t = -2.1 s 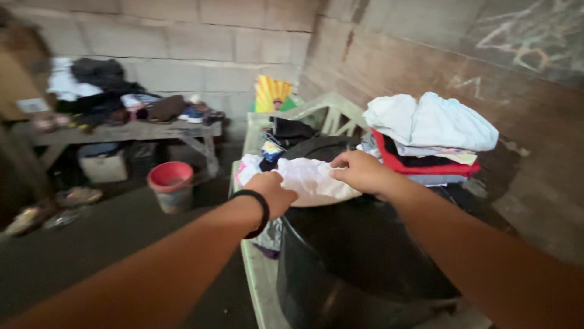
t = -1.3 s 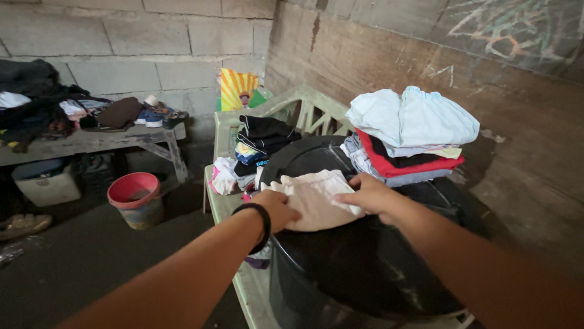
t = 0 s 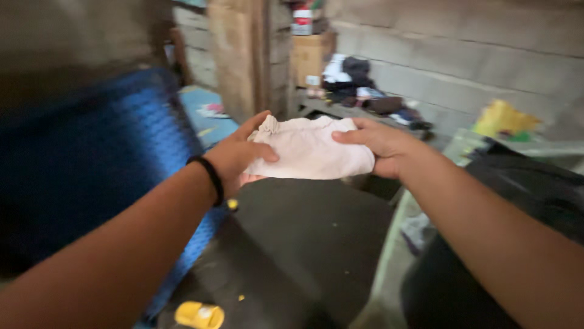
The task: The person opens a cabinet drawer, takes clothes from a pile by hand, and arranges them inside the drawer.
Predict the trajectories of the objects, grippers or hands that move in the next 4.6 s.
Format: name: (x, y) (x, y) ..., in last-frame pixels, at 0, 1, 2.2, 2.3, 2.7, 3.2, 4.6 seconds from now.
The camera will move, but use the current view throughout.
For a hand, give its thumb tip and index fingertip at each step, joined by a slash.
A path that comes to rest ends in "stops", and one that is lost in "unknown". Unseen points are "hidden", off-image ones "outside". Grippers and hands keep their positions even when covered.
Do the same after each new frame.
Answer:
pale pink folded shorts: (310, 150) outside outside hidden hidden hidden hidden
left hand: (272, 158)/(269, 116) outside outside outside unknown
right hand: (333, 137)/(322, 128) outside outside outside outside outside outside

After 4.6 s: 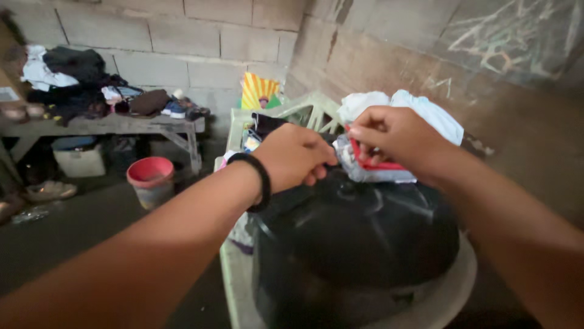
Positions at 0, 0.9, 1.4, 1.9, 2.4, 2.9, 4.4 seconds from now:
pale blue-white elastic-waist shorts: (411, 108) (411, 102) (351, 212) (345, 213) (339, 210) (332, 211) hidden
left hand: (329, 152)/(332, 164) (376, 98)/(381, 100) (288, 212)/(293, 204) (330, 198)/(322, 190) (319, 219)/(276, 201) (287, 210)/(283, 206) unknown
right hand: (352, 131)/(353, 141) (436, 125)/(433, 106) (378, 202)/(378, 201) (361, 204)/(351, 183) (359, 216)/(372, 193) (351, 204)/(336, 180) unknown

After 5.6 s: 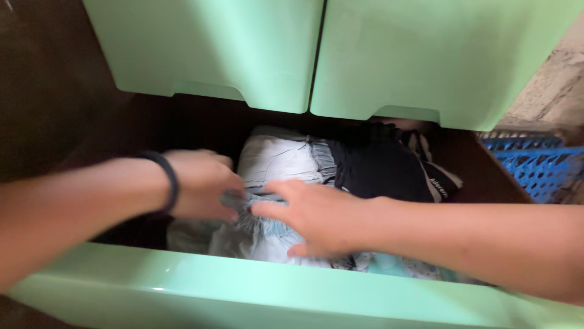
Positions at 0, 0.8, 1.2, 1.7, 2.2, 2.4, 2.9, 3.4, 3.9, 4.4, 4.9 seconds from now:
pale blue-white elastic-waist shorts: (255, 236) (313, 265) stops
left hand: (230, 224)/(241, 200) (415, 186)/(414, 175) outside unknown
right hand: (298, 256)/(263, 210) (414, 213)/(388, 191) unknown

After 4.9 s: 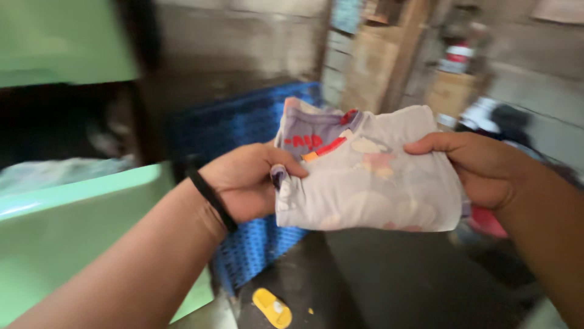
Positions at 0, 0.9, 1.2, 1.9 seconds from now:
white and lavender cartoon-print shirt: (367, 170) outside outside outside
left hand: (304, 172)/(333, 141) outside outside outside
right hand: (409, 148)/(379, 155) (6, 91)/outside outside outside

